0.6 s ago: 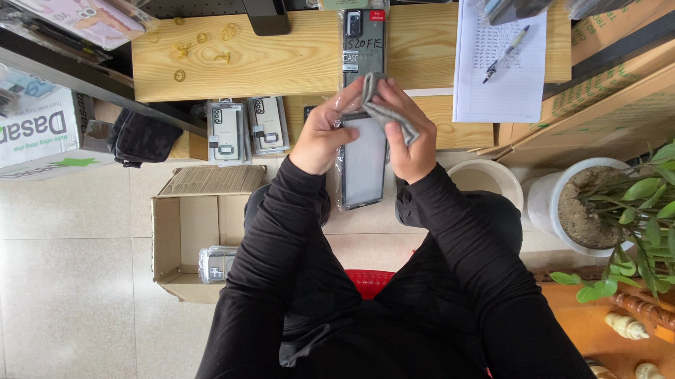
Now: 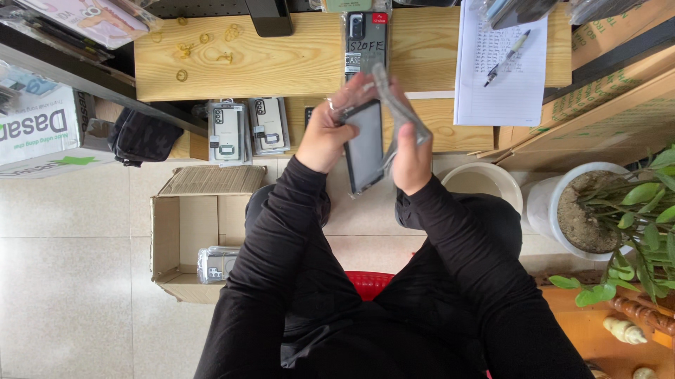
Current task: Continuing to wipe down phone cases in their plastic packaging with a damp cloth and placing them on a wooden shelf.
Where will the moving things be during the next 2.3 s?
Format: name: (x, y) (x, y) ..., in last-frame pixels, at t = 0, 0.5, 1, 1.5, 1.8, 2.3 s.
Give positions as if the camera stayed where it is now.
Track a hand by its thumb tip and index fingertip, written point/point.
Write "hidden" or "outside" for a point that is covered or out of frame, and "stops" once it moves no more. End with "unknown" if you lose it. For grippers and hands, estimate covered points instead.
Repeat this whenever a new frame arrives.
black phone case in clear plastic wrap: (364, 145) (373, 163) (350, 134) (361, 112) (348, 111) (362, 128)
gray cloth: (403, 114) (410, 109) (395, 127) (393, 127) (409, 112) (377, 99)
left hand: (360, 139)/(364, 80) (366, 154)/(382, 93) (343, 105)/(319, 67) (376, 115)/(370, 89) (345, 105)/(352, 82) (353, 105)/(379, 92)
right hand: (409, 125)/(395, 89) (413, 101)/(398, 100) (373, 125)/(373, 119) (389, 112)/(392, 107) (450, 88)/(436, 94) (356, 148)/(359, 96)

